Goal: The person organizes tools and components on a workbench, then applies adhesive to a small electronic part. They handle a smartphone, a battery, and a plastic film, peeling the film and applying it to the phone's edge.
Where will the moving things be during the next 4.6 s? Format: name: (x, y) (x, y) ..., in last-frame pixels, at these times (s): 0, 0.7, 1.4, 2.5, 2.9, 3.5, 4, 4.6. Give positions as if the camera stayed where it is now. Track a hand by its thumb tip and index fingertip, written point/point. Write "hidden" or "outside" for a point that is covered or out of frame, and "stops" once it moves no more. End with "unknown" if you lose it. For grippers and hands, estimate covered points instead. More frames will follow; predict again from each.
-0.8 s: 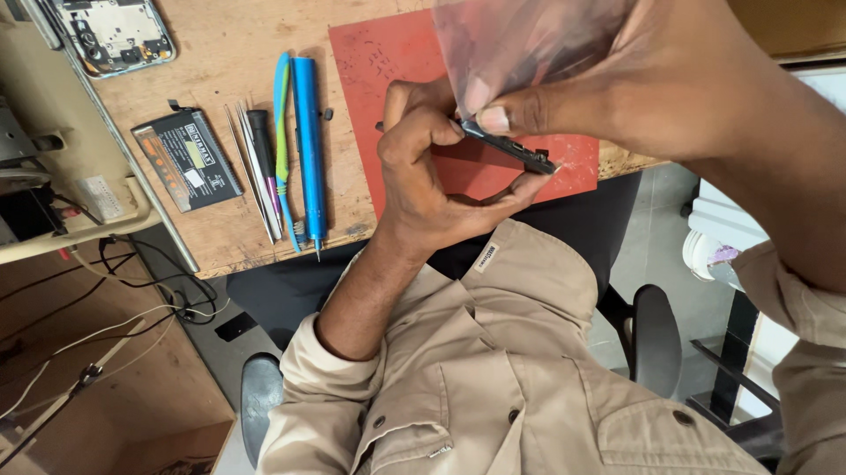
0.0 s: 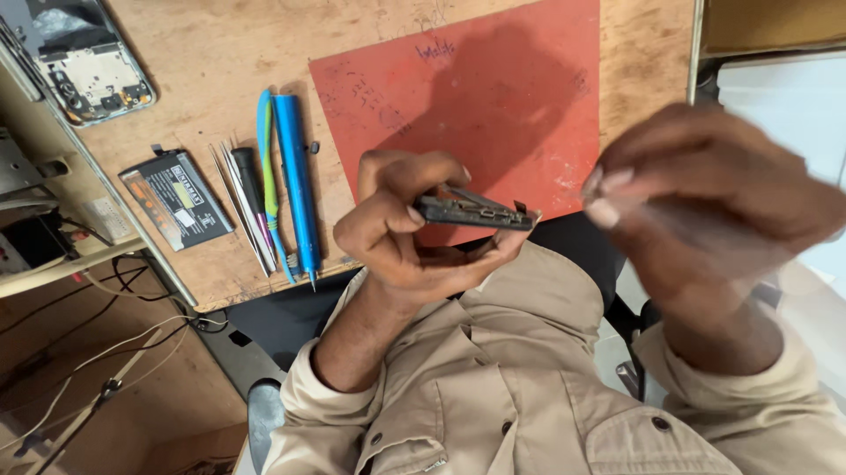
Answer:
partly disassembled black smartphone: (473, 211) (463, 227) (466, 229) (453, 230) (460, 229) (459, 223) (451, 225) (430, 224)
clear plastic film: (720, 257) (520, 340) (495, 347) (621, 109) (677, 219) (620, 370) (541, 356) (608, 362)
left hand: (528, 216)/(415, 210) (527, 245)/(408, 238) (504, 256)/(415, 245) (525, 239)/(426, 248) (527, 235)/(420, 245) (522, 235)/(409, 233) (512, 232)/(401, 232) (496, 229)/(375, 235)
right hand: (587, 194)/(607, 180) (511, 291)/(511, 260) (492, 285)/(494, 259) (489, 247)/(488, 226) (525, 254)/(520, 226) (517, 243)/(541, 229) (518, 251)/(533, 238) (505, 244)/(516, 225)

